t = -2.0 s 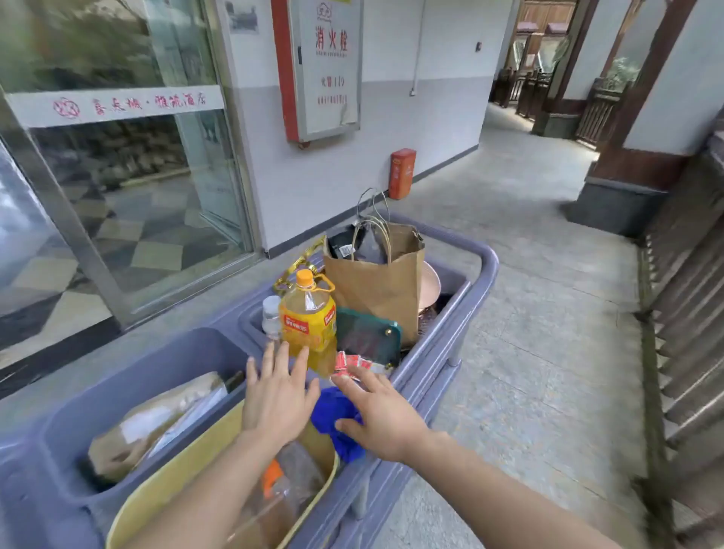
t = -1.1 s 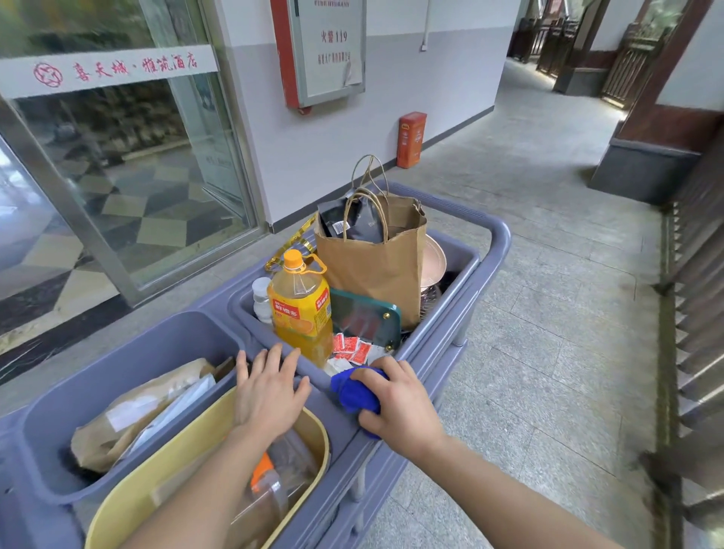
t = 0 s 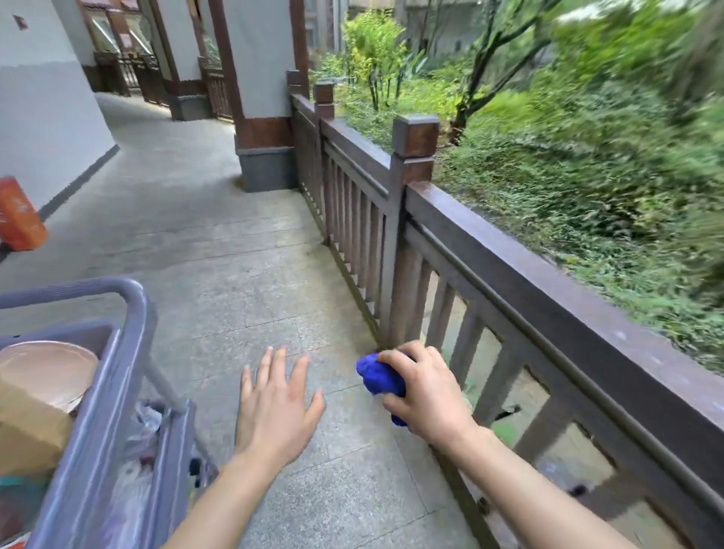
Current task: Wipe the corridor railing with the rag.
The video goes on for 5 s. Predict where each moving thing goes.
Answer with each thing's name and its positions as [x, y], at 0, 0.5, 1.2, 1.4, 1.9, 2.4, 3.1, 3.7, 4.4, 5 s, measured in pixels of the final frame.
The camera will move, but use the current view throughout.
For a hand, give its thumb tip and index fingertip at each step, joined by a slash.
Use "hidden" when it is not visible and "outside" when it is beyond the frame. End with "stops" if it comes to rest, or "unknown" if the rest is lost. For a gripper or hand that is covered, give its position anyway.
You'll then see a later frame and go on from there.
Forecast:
blue rag: [382, 378] [587, 358] outside outside outside outside outside outside [688, 385] [686, 376]
left hand: [318, 390]/[304, 357] [529, 340]/[513, 314] [700, 397]/[717, 373] [697, 400]/[694, 375] [700, 400]/[686, 379] [699, 400]/[687, 381] [695, 398]/[684, 380] [588, 305]/[587, 293] [563, 298]/[561, 291] [563, 296]/[560, 292]
right hand: [392, 396]/[381, 361] [593, 376]/[591, 339] outside outside outside outside outside [712, 408]/outside [672, 372]/[683, 369] [669, 363]/[677, 364]

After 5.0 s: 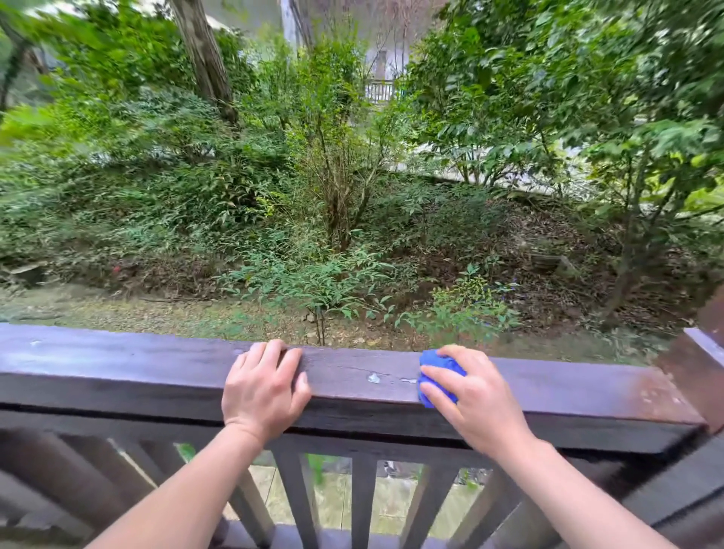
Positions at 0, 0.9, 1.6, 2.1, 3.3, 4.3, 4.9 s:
blue rag: [439, 376] [388, 384] [395, 332] [355, 378] [294, 362] [235, 352] [248, 349]
left hand: [298, 371]/[290, 364] [298, 372]/[292, 360] [298, 372]/[293, 359] [298, 372]/[292, 360] [199, 361]/[205, 347] [166, 357]/[173, 340] [165, 357]/[172, 342]
right hand: [428, 381]/[427, 370] [379, 394]/[378, 379] [386, 342]/[394, 320] [347, 393]/[341, 378] [287, 373]/[285, 364] [226, 350]/[232, 340] [242, 351]/[245, 339]

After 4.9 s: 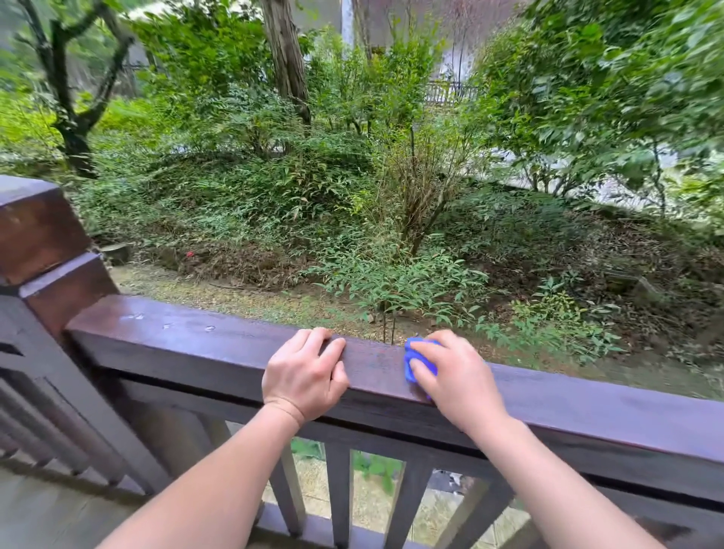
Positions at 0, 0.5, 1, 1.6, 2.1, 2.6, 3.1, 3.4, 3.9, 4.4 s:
blue rag: [421, 359] [363, 353] [365, 357] [254, 342] [238, 324] [230, 331] [218, 316] [223, 324] [158, 320] [144, 331]
left hand: [337, 357]/[337, 342] [337, 356]/[335, 344] [335, 359]/[329, 353] [111, 310]/[117, 289] outside/[11, 186] [1, 209]/[11, 189] [0, 206]/[10, 187] [10, 210]/[13, 189] stops
right hand: [418, 361]/[414, 348] [357, 365]/[356, 351] [363, 369]/[357, 348] [246, 356]/[247, 338] [230, 338]/[236, 318] [224, 347]/[224, 327] [210, 321]/[217, 312] [213, 330]/[219, 316] [146, 328]/[157, 318] [130, 345]/[139, 328]

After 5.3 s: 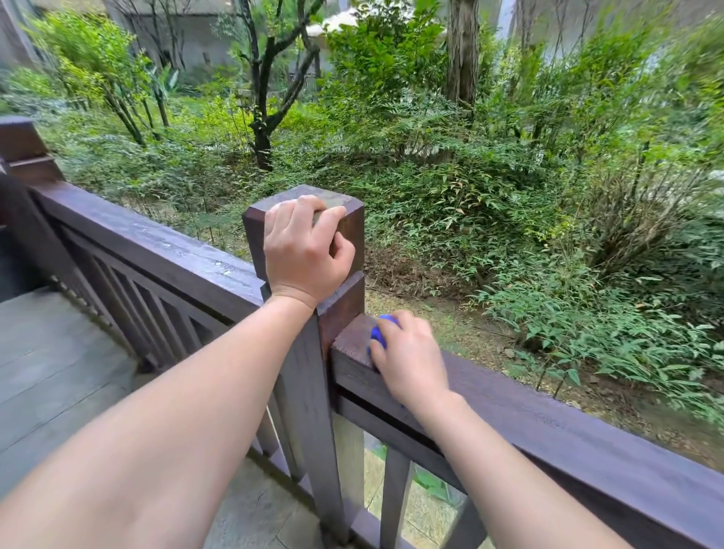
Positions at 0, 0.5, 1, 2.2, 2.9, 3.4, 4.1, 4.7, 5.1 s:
blue rag: [385, 333] [356, 342] [365, 348] [211, 334] [242, 276] [251, 275] [230, 268] [234, 261] [207, 256]
left hand: [329, 230]/[337, 212] [328, 230]/[336, 211] [329, 230]/[337, 212] [151, 315]/[172, 294] [195, 263]/[197, 258] [196, 260]/[207, 254] stops
right hand: [375, 337]/[383, 331] [352, 354]/[355, 340] [360, 357]/[360, 340] [205, 341]/[204, 328] [234, 284]/[239, 276] [244, 283]/[250, 271] [223, 274]/[230, 267] [225, 262]/[235, 262] [198, 261]/[207, 255]

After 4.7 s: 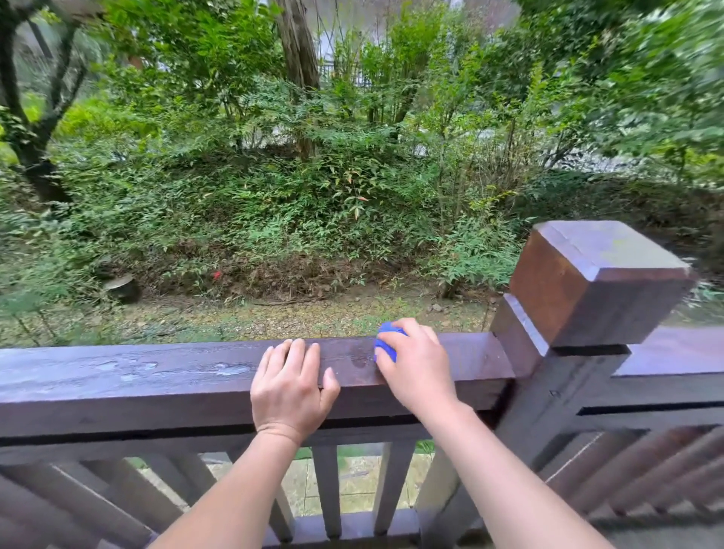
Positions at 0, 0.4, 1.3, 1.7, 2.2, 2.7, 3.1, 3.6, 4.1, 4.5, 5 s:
blue rag: [389, 342] [350, 353] [290, 345] [254, 349] [232, 366] [237, 345] [222, 355] [187, 344] [124, 372] [94, 371] [129, 350]
left hand: [323, 364]/[310, 350] [323, 367]/[309, 356] [194, 371]/[194, 356] [194, 370]/[194, 357] [195, 372]/[194, 358] [197, 371]/[195, 357] [196, 375]/[191, 364] [49, 374]/[57, 360] [54, 376]/[60, 363] [57, 376]/[55, 370] [43, 382]/[57, 358]
right hand: [382, 348]/[381, 342] [348, 366]/[340, 352] [287, 352]/[285, 342] [245, 352]/[248, 343] [227, 381]/[226, 363] [230, 356]/[229, 344] [217, 371]/[215, 357] [182, 357]/[179, 346] [111, 388]/[114, 373] [82, 391]/[86, 371] [120, 358]/[125, 346]

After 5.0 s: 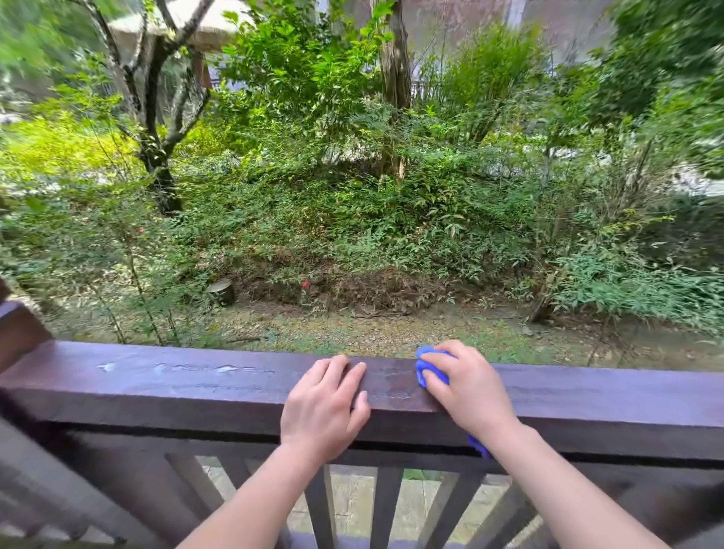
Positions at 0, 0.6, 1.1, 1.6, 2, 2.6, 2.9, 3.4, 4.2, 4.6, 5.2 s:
blue rag: [432, 367] [437, 385] [435, 374] [397, 360] [330, 375] [314, 364] [304, 363] [254, 358] [198, 368] [198, 360] [175, 351]
left hand: [360, 390]/[355, 368] [357, 390]/[355, 369] [360, 390]/[356, 369] [355, 389]/[353, 373] [284, 397]/[285, 383] [295, 401]/[284, 380] [294, 399]/[283, 378] [183, 397]/[190, 387] outside outside outside
right hand: [427, 374]/[423, 362] [429, 382]/[430, 383] [430, 349]/[429, 342] [385, 363]/[387, 344] [318, 387]/[319, 361] [305, 370]/[306, 349] [296, 370]/[295, 351] [249, 365]/[251, 347] [186, 386]/[195, 359] [187, 375]/[199, 346] [166, 339]/[167, 328]

